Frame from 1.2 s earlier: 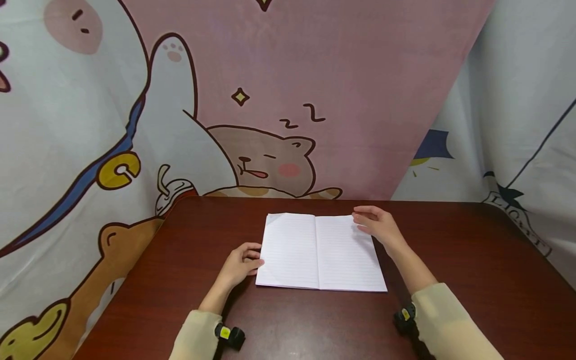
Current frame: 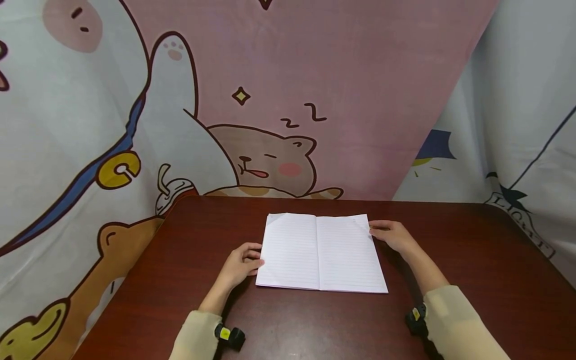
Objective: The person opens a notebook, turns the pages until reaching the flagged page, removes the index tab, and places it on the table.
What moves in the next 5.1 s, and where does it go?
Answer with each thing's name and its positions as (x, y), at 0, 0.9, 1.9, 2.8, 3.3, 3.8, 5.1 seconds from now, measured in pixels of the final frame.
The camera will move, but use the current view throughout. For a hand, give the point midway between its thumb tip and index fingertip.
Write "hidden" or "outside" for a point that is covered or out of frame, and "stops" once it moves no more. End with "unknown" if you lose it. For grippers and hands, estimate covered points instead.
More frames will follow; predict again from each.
right hand: (376, 228) (371, 226) (359, 227) (344, 236) (337, 239) (334, 241) (321, 246)

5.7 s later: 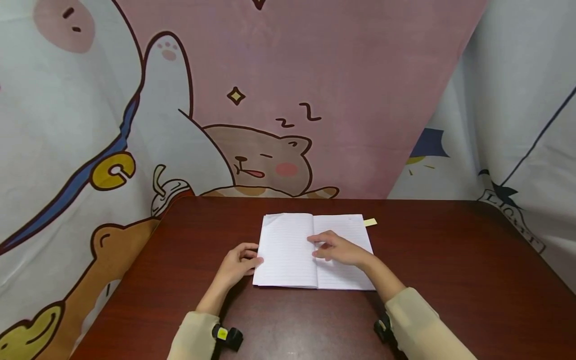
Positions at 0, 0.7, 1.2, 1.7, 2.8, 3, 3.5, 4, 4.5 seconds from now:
right hand: (317, 247) (321, 240) (336, 229) (346, 223) (365, 218) (367, 219) (371, 223) stops

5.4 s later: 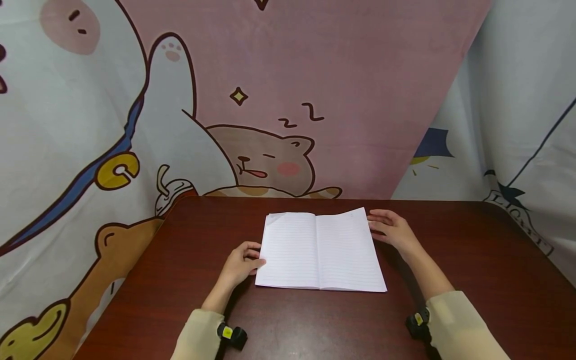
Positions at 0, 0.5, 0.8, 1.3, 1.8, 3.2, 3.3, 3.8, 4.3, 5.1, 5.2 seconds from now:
right hand: (377, 217) (375, 218) (372, 220) (364, 226) (354, 233) (330, 238) (330, 236) (325, 242) (321, 241) (315, 242) (314, 243)

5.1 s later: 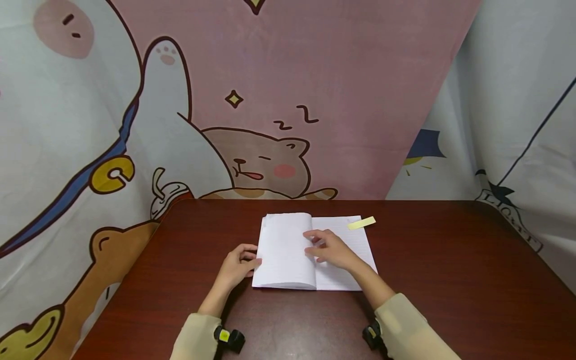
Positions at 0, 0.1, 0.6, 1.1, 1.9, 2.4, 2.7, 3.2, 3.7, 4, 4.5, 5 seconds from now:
left hand: (266, 256) (265, 255) (265, 252) (264, 252) (266, 255) (265, 256) (265, 256) (261, 255) (253, 253) (257, 252) (309, 249) (312, 262)
right hand: (311, 243) (311, 244) (311, 245) (311, 246) (311, 247) (313, 244) (318, 240) (332, 233) (348, 227) (354, 223) (358, 217) (364, 212)

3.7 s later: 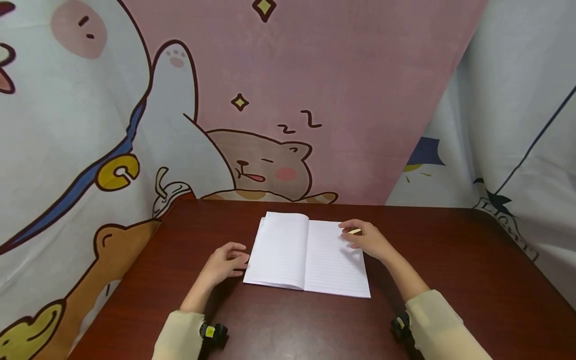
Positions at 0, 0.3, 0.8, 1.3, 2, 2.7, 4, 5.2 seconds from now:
yellow index tab: (355, 232) (355, 232) (355, 232) (355, 232) (352, 226) (354, 226) (375, 221) (375, 231)
left hand: (253, 254) (257, 253) (309, 251) (311, 265) (310, 265) unknown
right hand: (347, 231) (354, 227) (358, 221) (364, 217) (358, 230) (361, 228) (384, 222) (384, 233)

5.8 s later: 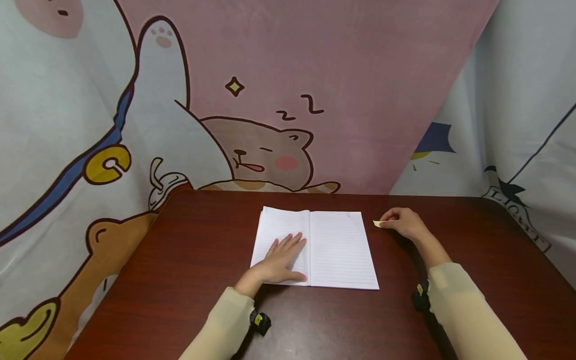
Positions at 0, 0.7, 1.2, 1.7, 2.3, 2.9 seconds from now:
right hand: (389, 223) (387, 221) (384, 223) (386, 222) (396, 220) (423, 206)

